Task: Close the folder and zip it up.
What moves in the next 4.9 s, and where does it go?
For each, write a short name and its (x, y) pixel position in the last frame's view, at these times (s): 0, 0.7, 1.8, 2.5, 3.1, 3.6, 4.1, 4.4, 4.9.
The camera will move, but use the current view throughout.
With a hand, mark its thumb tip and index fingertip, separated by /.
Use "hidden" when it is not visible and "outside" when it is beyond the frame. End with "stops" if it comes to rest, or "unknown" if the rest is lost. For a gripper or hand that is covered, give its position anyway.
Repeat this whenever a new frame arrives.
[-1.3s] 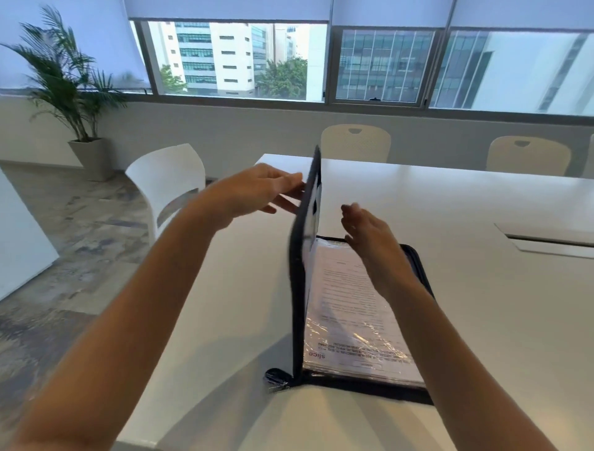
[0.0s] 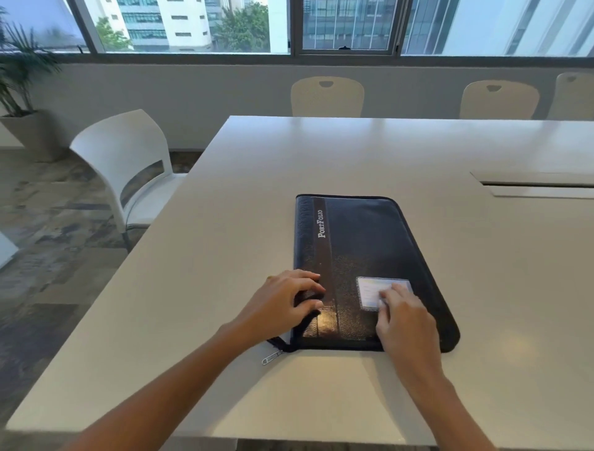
black zippered portfolio folder: (367, 268) (361, 270) (368, 273) (368, 270) (370, 266) (359, 266) (353, 263) stops
left hand: (320, 304)/(323, 293) (275, 351)/(286, 347) (266, 349)/(275, 346) (452, 292)/(445, 288) (460, 283)/(446, 283) (458, 284)/(446, 283) (387, 200)/(377, 187) (375, 195)/(366, 194) (375, 198)/(367, 195)
right hand: (378, 309)/(378, 300) (273, 368)/(290, 366) (457, 360)/(455, 362) (462, 356)/(463, 354) (454, 300)/(459, 303) (414, 218)/(416, 222) (406, 213)/(408, 217) (407, 210)/(409, 215) (384, 194)/(382, 195)

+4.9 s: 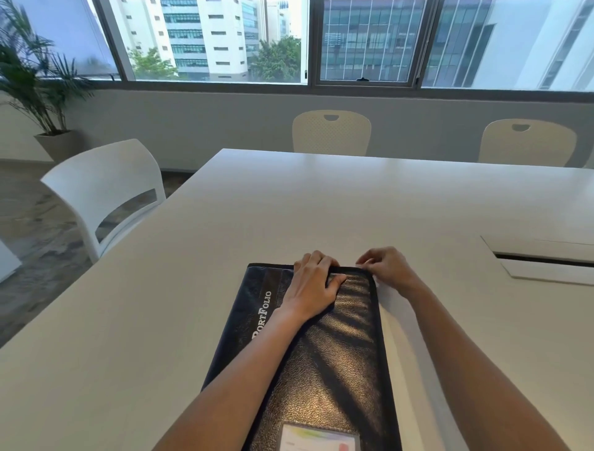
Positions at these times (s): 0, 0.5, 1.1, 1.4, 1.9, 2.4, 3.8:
black zippered portfolio folder: (306, 363) (309, 364) (303, 359) (303, 358) (303, 359) (306, 381) (163, 329)
left hand: (343, 275)/(336, 267) (300, 280)/(266, 259) (283, 291)/(248, 265) (281, 291)/(249, 268) (277, 295)/(247, 273) (250, 324)/(228, 318) (113, 301)/(111, 297)
right hand: (358, 267)/(357, 267) (354, 269)/(356, 268) (312, 265)/(313, 263) (265, 257)/(266, 257) (272, 256)/(271, 253) (353, 318)/(379, 318) (217, 319)/(229, 311)

